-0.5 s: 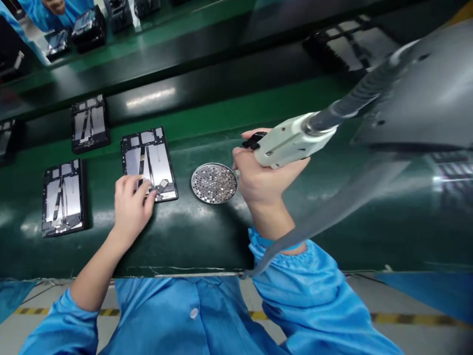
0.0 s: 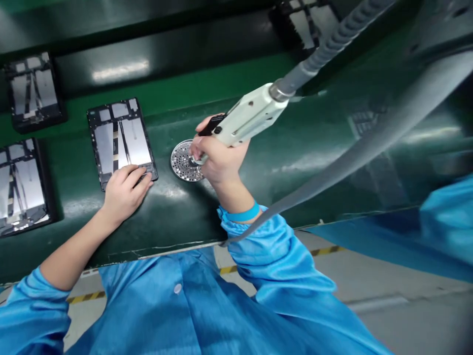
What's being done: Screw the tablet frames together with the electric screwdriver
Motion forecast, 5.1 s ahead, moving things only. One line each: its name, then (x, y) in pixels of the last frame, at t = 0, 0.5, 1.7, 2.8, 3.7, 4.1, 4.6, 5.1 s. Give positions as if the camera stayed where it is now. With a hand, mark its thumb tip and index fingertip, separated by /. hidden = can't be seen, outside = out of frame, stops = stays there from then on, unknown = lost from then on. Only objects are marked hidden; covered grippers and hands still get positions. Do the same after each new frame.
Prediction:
pale green electric screwdriver: (245, 118) (233, 121) (195, 132) (191, 143) (189, 143) (186, 140) (230, 117) (227, 119)
left hand: (151, 185)/(151, 180) (152, 182)/(154, 177) (154, 189)/(161, 180) (154, 189)/(162, 180) (155, 188)/(162, 180) (152, 188)/(158, 179) (106, 159)/(96, 138) (113, 159)/(104, 143)
right hand: (195, 132)/(197, 133) (188, 138)/(194, 137) (158, 148)/(164, 145) (153, 160)/(158, 151) (152, 162)/(157, 156) (153, 156)/(160, 149) (192, 133)/(198, 127) (190, 134)/(197, 131)

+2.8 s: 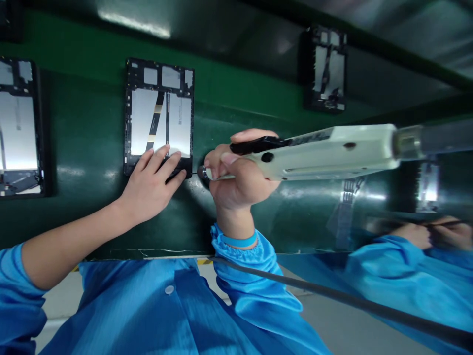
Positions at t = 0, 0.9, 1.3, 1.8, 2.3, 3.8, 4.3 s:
pale green electric screwdriver: (310, 156) (293, 152) (281, 146) (318, 135) (310, 135) (298, 133) hidden
open black tablet frame: (160, 118) (159, 118) (159, 122) hidden hidden (163, 127) (238, 109)
left hand: (174, 182)/(184, 175) (175, 182)/(184, 174) (174, 180)/(182, 172) (135, 128)/(126, 92) (140, 130)/(132, 104) (167, 167)/(164, 172) (156, 176)/(168, 167)
right hand: (224, 155)/(232, 146) (213, 156)/(223, 150) (219, 149)/(227, 142) (258, 136)/(265, 131) (252, 136)/(259, 135) (217, 142)/(228, 129) unknown

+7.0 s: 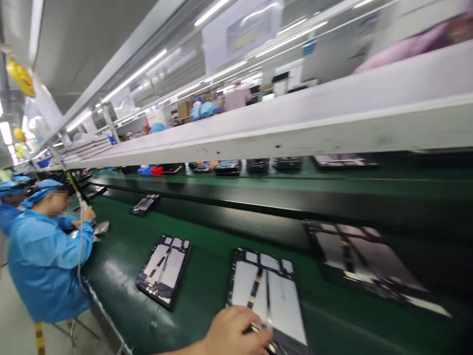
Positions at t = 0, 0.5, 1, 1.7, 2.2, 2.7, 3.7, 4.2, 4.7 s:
open black tablet frame: (266, 301) (235, 206) (211, 208) stops
open black tablet frame: (362, 261) (362, 261) (324, 267) (271, 275) (261, 296) (268, 300) (293, 297) (286, 298) (290, 300)
left hand: (270, 352)/(272, 335) (230, 230)/(236, 226) unknown

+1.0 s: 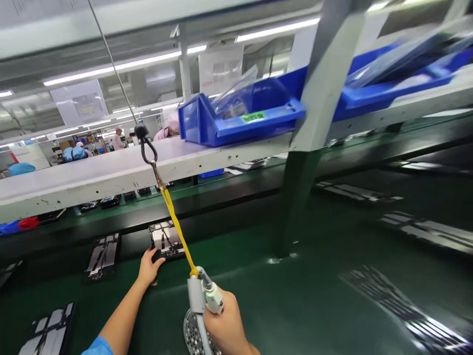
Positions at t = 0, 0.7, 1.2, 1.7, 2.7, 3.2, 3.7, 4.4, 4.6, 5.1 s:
pale green electric screwdriver: (213, 298) (222, 294) hidden hidden (230, 295) (235, 297) (240, 299) stops
open black tablet frame: (159, 266) (134, 304) (140, 329) (144, 329) (146, 313) (147, 317) (151, 315) (155, 310) stops
right hand: (197, 299)/(207, 311) (200, 293)/(208, 295) unknown

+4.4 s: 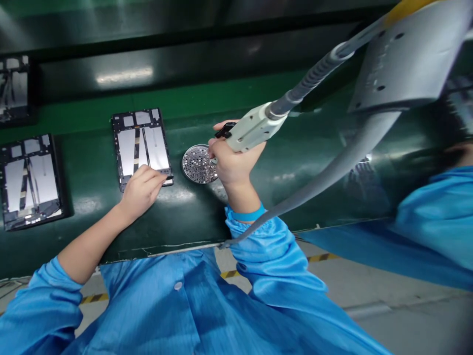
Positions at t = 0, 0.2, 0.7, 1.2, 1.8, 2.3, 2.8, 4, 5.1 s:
pale green electric screwdriver: (251, 129) (253, 130) (257, 128) (246, 126) (250, 129) (218, 144) (217, 157) hidden (231, 126)
left hand: (164, 181)/(168, 180) (164, 181)/(169, 180) (167, 184)/(168, 182) (169, 185)/(170, 184) (170, 186)/(170, 186) (171, 187)/(171, 185) (171, 187)/(171, 186) (208, 221)/(213, 168) (136, 164)/(136, 156)
right hand: (210, 139)/(216, 131) (209, 139)/(215, 132) (211, 138)/(217, 133) (202, 137)/(207, 134) (198, 141)/(204, 138) (178, 159)/(182, 155) (173, 170)/(179, 163) unknown

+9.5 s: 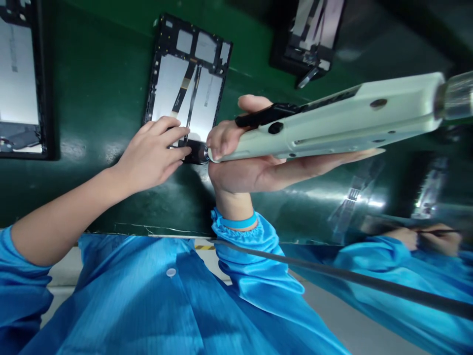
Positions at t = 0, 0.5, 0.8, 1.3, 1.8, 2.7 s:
pale green electric screwdriver: (329, 122) (318, 132) (318, 134) (311, 129) (289, 130) (335, 118)
open black tablet frame: (188, 90) (187, 91) (186, 90) (186, 91) (182, 89) (158, 102)
left hand: (179, 161)/(188, 155) (179, 161)/(185, 156) (180, 160)/(187, 155) (179, 159)/(186, 154) (175, 159)/(184, 152) (150, 157)/(171, 147)
right hand: (385, 183)/(236, 146) (344, 168)/(226, 132) (322, 169)/(228, 131) (333, 156)/(224, 125) (322, 161)/(217, 128) (386, 138)/(286, 97)

